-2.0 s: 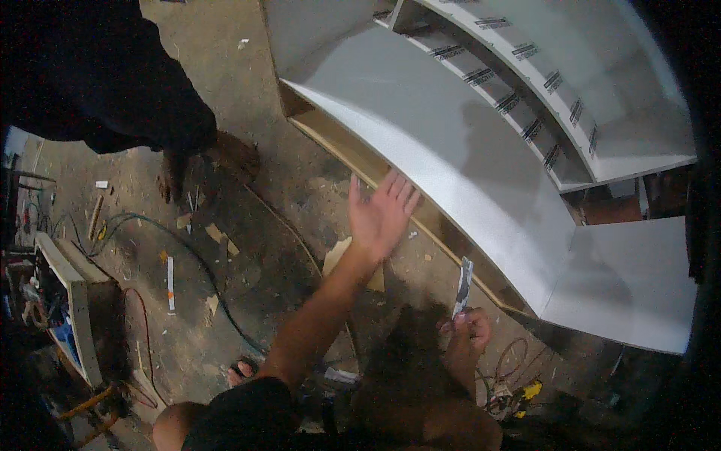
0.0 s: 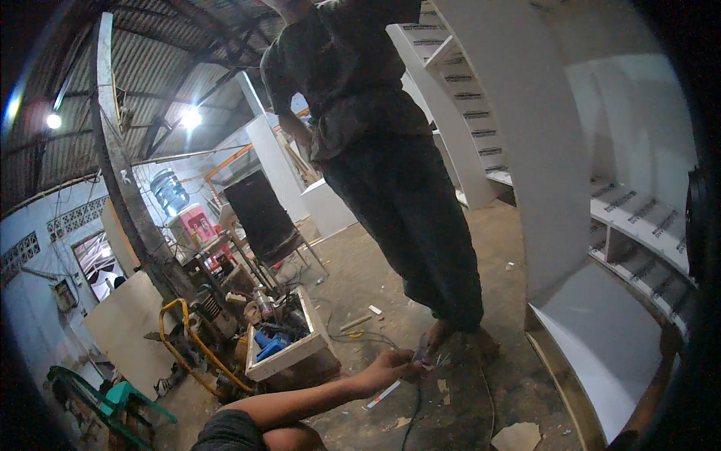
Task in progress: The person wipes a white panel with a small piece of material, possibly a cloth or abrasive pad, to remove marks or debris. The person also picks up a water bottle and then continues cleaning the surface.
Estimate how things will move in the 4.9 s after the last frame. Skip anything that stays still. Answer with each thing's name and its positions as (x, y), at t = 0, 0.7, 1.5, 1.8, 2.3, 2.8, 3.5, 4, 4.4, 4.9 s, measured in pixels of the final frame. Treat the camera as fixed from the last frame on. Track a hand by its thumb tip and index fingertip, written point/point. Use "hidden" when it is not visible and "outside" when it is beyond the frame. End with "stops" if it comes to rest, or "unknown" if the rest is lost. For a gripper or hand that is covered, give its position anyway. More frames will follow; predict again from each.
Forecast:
metal cutter blade: (422, 350) (361, 331) (404, 392) (398, 392) (393, 402) (400, 407) (382, 367) (369, 336) (274, 295) (263, 329)
left hand: (418, 363)/(425, 365) (375, 340)/(386, 337) (402, 389)/(417, 390) (397, 390)/(405, 391) (394, 399)/(401, 394) (402, 398)/(408, 401) (463, 316)/(486, 317) (375, 340)/(381, 355) (275, 297)/(277, 314) (264, 333)/(268, 343)
right hand: (662, 324)/(666, 330) (647, 362)/(659, 347) (508, 112)/(525, 93) (512, 120)/(530, 110) (522, 153)/(532, 127) (525, 184)/(533, 152) (558, 225)/(577, 202) unknown

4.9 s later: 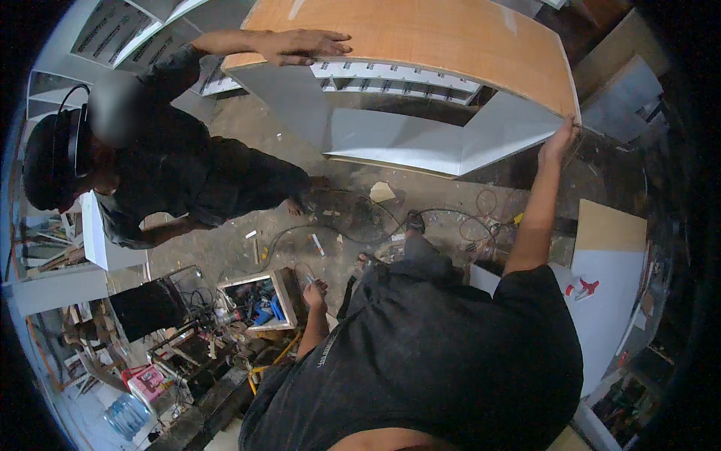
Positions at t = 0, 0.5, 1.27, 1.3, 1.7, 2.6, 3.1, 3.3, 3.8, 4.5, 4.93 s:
metal cutter blade: (311, 280) (310, 277) (324, 297) (326, 298) (339, 320) hidden hidden (433, 224) (442, 374) outside outside
left hand: (315, 278)/(318, 278) (315, 277)/(319, 276) (330, 295)/(332, 295) (331, 296)/(333, 296) (338, 310)/(342, 311) (347, 311)/(349, 309) (358, 200)/(359, 192) (426, 237)/(433, 223) (440, 381)/(452, 374) (414, 448)/(432, 449) outside
right hand: (570, 110)/(571, 111) (558, 96)/(558, 100) (516, 81)/(550, 86) (515, 80)/(551, 84) (496, 5)/outside (500, 18)/(501, 12) (434, 294)/(438, 285) (449, 321)/(456, 316) (430, 375)/(430, 371) (410, 450)/(409, 448) outside

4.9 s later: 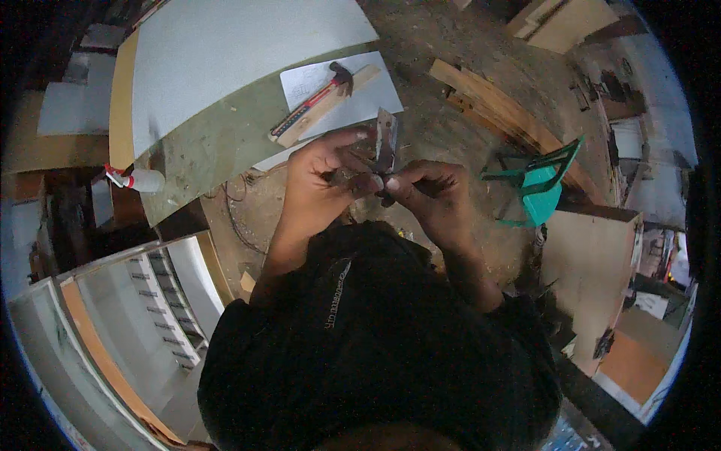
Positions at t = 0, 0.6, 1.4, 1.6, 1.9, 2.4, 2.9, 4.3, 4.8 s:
metal cutter blade: (385, 142) (422, 54) (460, 3) outside outside outside outside hidden outside
left hand: (376, 182)/(364, 133) (420, 58)/(418, 66) (456, 9)/(456, 17) outside/(451, 5) outside outside outside outside outside
right hand: (389, 185)/(387, 187) (422, 88)/(426, 88) outside/(469, 5) outside outside outside outside unknown

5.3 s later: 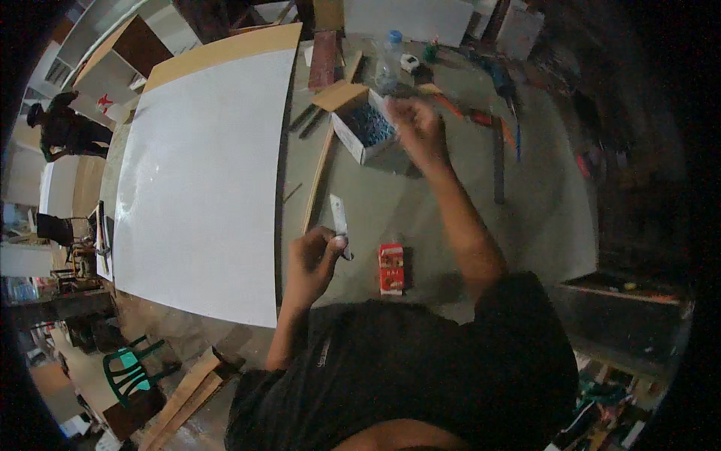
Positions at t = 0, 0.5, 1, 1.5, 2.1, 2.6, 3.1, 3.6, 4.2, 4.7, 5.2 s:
metal cutter blade: (340, 225) (352, 213) (382, 199) (393, 200) (388, 219) (355, 233) (360, 226) (358, 231) (370, 229) (374, 215) (356, 231)
clear water bottle with blue cap: (389, 63) (408, 55) (434, 216) (432, 231) (454, 198) (455, 204) (445, 213) stops
left hand: (342, 239)/(340, 251) (348, 229)/(349, 224) (378, 216)/(375, 214) (384, 218)/(382, 213) (375, 228)/(376, 236) (354, 252)/(353, 252) (356, 244)/(360, 243) (353, 230)/(358, 231) (362, 221)/(364, 224) (363, 227)/(364, 222) (347, 222)/(351, 221)
right hand: (378, 112)/(398, 115) (390, 61)/(416, 48) (436, 225)/(440, 201) (437, 238)/(441, 214) (444, 197)/(463, 184) (445, 204)/(469, 196) (361, 259)/(364, 256) (366, 263)/(370, 262) (378, 259)/(384, 262) (373, 253)/(380, 260) (365, 266)/(372, 270)

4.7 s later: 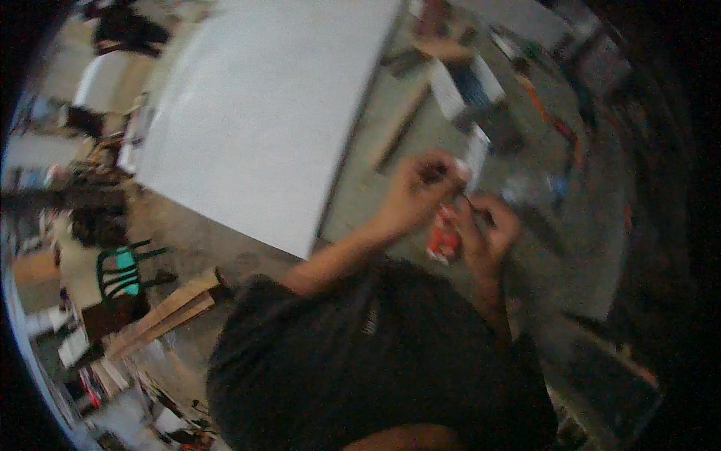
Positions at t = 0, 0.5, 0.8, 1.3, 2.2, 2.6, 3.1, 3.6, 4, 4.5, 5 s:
metal cutter blade: (474, 161) (453, 170) (463, 175) (456, 169) (467, 168) (469, 176) (461, 177) (460, 180) (462, 178) (465, 177) (458, 177)
left hand: (460, 169)/(459, 166) (450, 157)/(450, 158) (459, 169)/(459, 173) (451, 162)/(449, 163) (460, 165)/(460, 177) (412, 130)/(415, 135) (450, 162)/(451, 174) (443, 170)/(442, 174) (452, 171)/(453, 180) (451, 167)/(451, 169) (443, 165)/(444, 168)
right hand: (461, 201)/(464, 211) (450, 212)/(455, 218) (458, 210)/(463, 216) (454, 206)/(460, 214) (471, 183)/(465, 184) (472, 191)/(461, 186) (466, 192)/(453, 187) (466, 197)/(454, 193) (467, 194)/(454, 191) (467, 194)/(454, 192) (457, 194)/(448, 198)

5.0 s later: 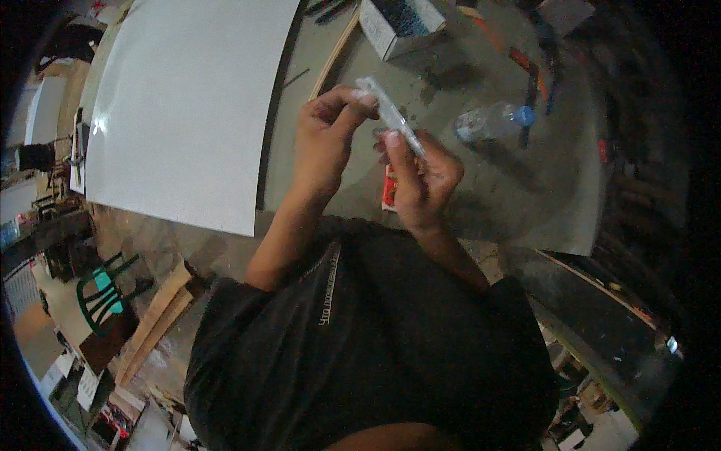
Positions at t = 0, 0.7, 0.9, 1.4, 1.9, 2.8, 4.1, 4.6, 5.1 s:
metal cutter blade: (393, 115) (388, 116) (402, 109) (398, 121) (392, 124) (412, 105) (361, 115) (358, 120) (352, 110)
left hand: (372, 105)/(376, 108) (370, 116)/(374, 120) (364, 110)/(369, 116) (385, 120)/(383, 125) (335, 90)/(346, 98) (393, 141)/(392, 137) (350, 113)/(347, 109) (279, 60)/(290, 61) (355, 110)/(349, 119)
right hand: (393, 135)/(386, 142) (393, 136)/(387, 142) (411, 129)/(395, 130) (408, 140)/(397, 149) (402, 144)/(388, 144) (430, 124)/(432, 125) (387, 155)/(393, 150) (383, 158)/(391, 156) (458, 133)/(493, 136)

